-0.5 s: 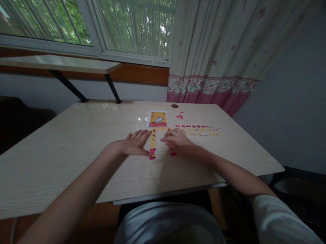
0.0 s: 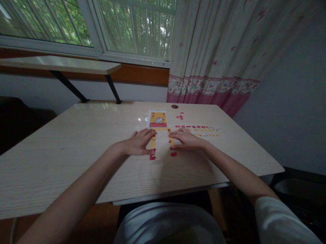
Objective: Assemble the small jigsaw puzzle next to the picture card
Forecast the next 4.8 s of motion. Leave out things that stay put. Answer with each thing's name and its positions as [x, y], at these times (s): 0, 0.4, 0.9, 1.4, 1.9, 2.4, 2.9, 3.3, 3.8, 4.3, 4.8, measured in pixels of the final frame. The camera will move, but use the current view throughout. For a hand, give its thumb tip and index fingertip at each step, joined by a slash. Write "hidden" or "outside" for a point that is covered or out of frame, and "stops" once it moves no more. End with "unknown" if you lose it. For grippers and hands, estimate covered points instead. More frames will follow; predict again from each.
red puzzle piece: [182, 117] [182, 117] [182, 117] [182, 117] [184, 117] [187, 116] [185, 116] [185, 118] [175, 134] [170, 139] [172, 139]
left hand: [156, 152]/[156, 133] [157, 153]/[156, 134] [154, 155]/[154, 133] [154, 155]/[154, 133] [154, 154]/[155, 132] [154, 154]/[154, 131] [155, 153]/[155, 132] [155, 152]/[155, 132] [165, 140]/[165, 142] [169, 142]/[167, 145] [167, 142]/[167, 144]
right hand: [171, 150]/[168, 138] [172, 153]/[168, 137] [174, 156]/[171, 155] [174, 157]/[171, 157] [183, 120]/[180, 120] [190, 119]/[188, 117] [185, 116]/[186, 116] [185, 119]/[186, 119] [175, 135]/[174, 131] [171, 140]/[169, 137] [173, 141]/[172, 138]

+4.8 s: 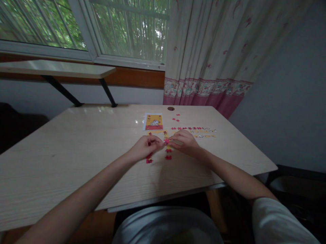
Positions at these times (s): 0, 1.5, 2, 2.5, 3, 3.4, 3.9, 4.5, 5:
red puzzle piece: [167, 142] [171, 155] stops
left hand: [163, 144]/[163, 147] [163, 169]/[170, 160] [163, 169]/[170, 161] [162, 167]/[169, 160] [152, 153]/[157, 146] [148, 153]/[151, 147] [151, 155]/[152, 146] [151, 155]/[152, 147] [149, 154]/[150, 141]
right hand: [169, 144]/[168, 141] [172, 156]/[171, 152] [174, 157]/[171, 157] [174, 157]/[172, 158] [175, 154]/[172, 156] [171, 158]/[170, 158] [171, 156]/[169, 157] [171, 156]/[170, 157] [178, 128]/[176, 129]

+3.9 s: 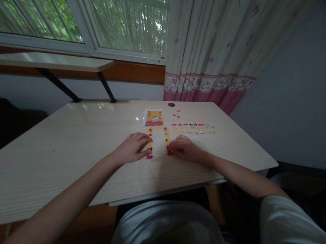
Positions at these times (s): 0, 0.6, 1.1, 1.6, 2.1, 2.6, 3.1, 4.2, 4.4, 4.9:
red puzzle piece: [174, 115] [174, 115] [174, 115] [174, 115] [174, 115] [173, 116] [162, 146] [154, 156] stops
right hand: [171, 152]/[169, 152] [171, 152]/[170, 153] [178, 124]/[177, 125] [174, 115]/[174, 114] [175, 116]/[174, 115] [173, 117]/[171, 117] [164, 146]/[163, 145] [159, 155]/[155, 157] stops

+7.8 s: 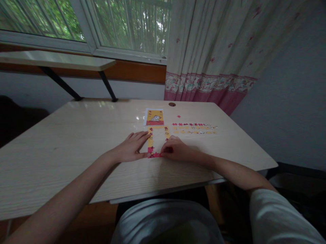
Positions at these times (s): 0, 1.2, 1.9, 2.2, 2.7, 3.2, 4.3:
red puzzle piece: [179, 117] [179, 117] [179, 117] [179, 117] [179, 116] [176, 123] [166, 153]
left hand: [150, 155]/[151, 136] [152, 156]/[157, 148] [155, 162]/[161, 158] [156, 162]/[161, 156] [150, 151]/[152, 150] [152, 153]/[155, 152] [155, 159]/[158, 159]
right hand: [163, 154]/[163, 155] [171, 149]/[170, 149] [172, 153]/[171, 152] [176, 132]/[175, 134] [178, 117]/[179, 118] [177, 123]/[176, 122] [167, 152]/[165, 154]

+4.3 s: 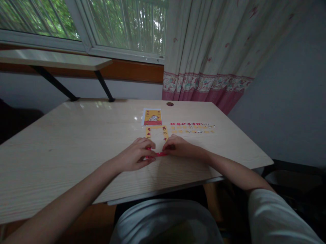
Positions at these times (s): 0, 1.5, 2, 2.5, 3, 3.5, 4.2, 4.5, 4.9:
left hand: [153, 159]/[156, 159] [161, 169]/[168, 157] [161, 169]/[167, 158] [161, 168]/[167, 158] [157, 167]/[163, 156] [159, 166]/[164, 156] [149, 166]/[153, 159] [146, 138]/[150, 135] [145, 139]/[150, 132]
right hand: [165, 152]/[163, 154] [173, 156]/[167, 155] [174, 156]/[168, 155] [173, 157]/[168, 156] [173, 161]/[168, 154] [172, 165]/[165, 154] [173, 160]/[167, 154] [169, 140]/[164, 132] [165, 140]/[162, 130]

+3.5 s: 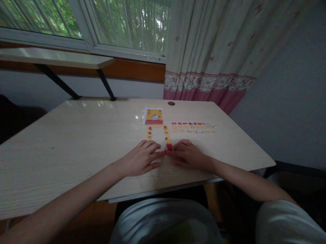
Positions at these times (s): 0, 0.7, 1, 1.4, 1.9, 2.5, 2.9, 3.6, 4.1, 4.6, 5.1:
left hand: [160, 166]/[165, 155] [150, 165]/[154, 158] [148, 137]/[151, 134] [146, 139]/[151, 131] [149, 148]/[152, 129] [149, 151]/[150, 129] [149, 151]/[150, 130] [150, 152]/[151, 142] [150, 151]/[151, 143] [147, 147]/[149, 142] [147, 147]/[148, 143]
right hand: [173, 164]/[166, 154] [174, 160]/[168, 154] [170, 139]/[166, 131] [166, 139]/[163, 129] [166, 147]/[164, 127] [167, 152]/[164, 129] unknown

